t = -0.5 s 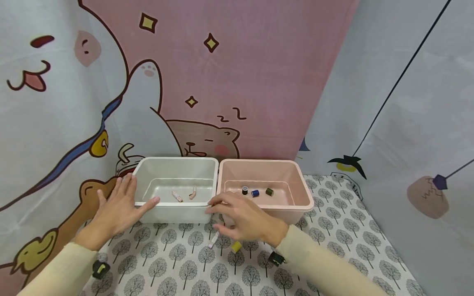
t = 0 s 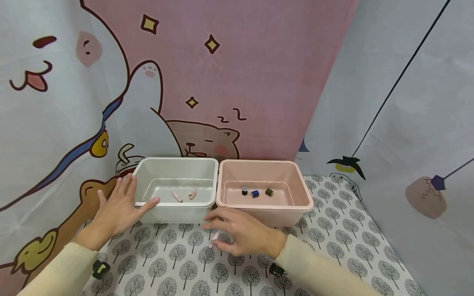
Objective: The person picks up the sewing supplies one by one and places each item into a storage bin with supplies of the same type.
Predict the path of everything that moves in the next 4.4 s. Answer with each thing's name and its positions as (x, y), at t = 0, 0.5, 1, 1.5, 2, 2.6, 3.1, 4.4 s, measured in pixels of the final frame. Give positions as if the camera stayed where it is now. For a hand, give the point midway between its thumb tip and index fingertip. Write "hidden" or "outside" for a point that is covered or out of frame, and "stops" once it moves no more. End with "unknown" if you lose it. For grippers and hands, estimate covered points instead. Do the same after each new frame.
white sewing clip: (213, 240) (213, 240) (213, 240) (213, 240) (213, 245) (210, 245) (209, 241) (203, 230)
right hand: (212, 237) (213, 243) (214, 245) (215, 246) (216, 247) (216, 248) (216, 244) (211, 233)

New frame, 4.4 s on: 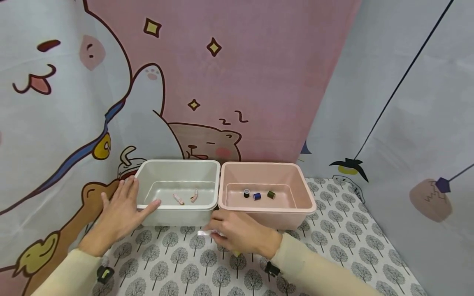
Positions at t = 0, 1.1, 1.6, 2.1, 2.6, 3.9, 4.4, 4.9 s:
white sewing clip: (205, 233) (199, 204) (195, 186) (195, 171) (201, 163) (207, 192) stops
right hand: (212, 235) (206, 207) (203, 187) (202, 173) (205, 164) (205, 168) (210, 175) (213, 184)

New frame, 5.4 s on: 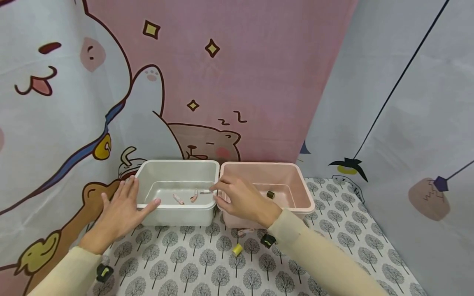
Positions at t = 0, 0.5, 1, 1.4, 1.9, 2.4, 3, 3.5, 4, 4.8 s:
yellow thread spool: (237, 249) (237, 249) (237, 249) (237, 249) (237, 249) (237, 249) (237, 248) (236, 247) (235, 240) (234, 221)
right hand: (217, 195) (224, 209) (230, 228) (233, 242) (237, 248) (240, 251) (240, 252) (241, 250) (238, 244) (240, 224)

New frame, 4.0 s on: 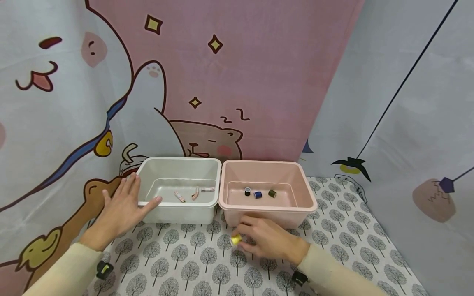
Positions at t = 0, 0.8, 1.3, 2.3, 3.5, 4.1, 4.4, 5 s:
yellow thread spool: (236, 239) (236, 220) (242, 196) (241, 171) (241, 162) (238, 191) stops
right hand: (239, 243) (242, 223) (245, 199) (247, 174) (246, 165) (245, 163) (246, 163) (247, 167)

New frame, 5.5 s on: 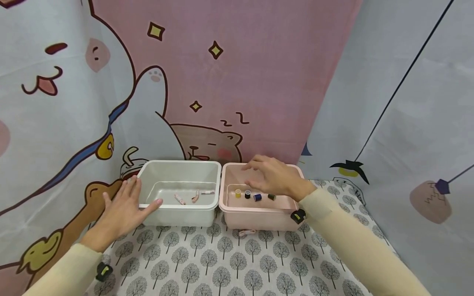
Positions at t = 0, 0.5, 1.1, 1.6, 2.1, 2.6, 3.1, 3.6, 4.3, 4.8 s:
pink sewing clip: (246, 233) (246, 233) (246, 233) (246, 233) (246, 233) (247, 236) (248, 239) (249, 242) (248, 244) (240, 231)
right hand: (249, 177) (250, 189) (249, 206) (248, 225) (245, 239) (248, 243) (248, 245) (253, 246) (253, 247) (246, 234)

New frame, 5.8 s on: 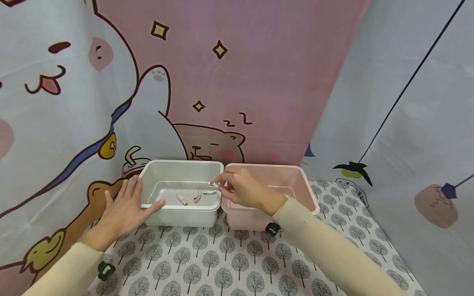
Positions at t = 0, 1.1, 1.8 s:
pink sewing clip: (215, 184) (191, 163) (195, 193)
right hand: (221, 187) (197, 164) (200, 167)

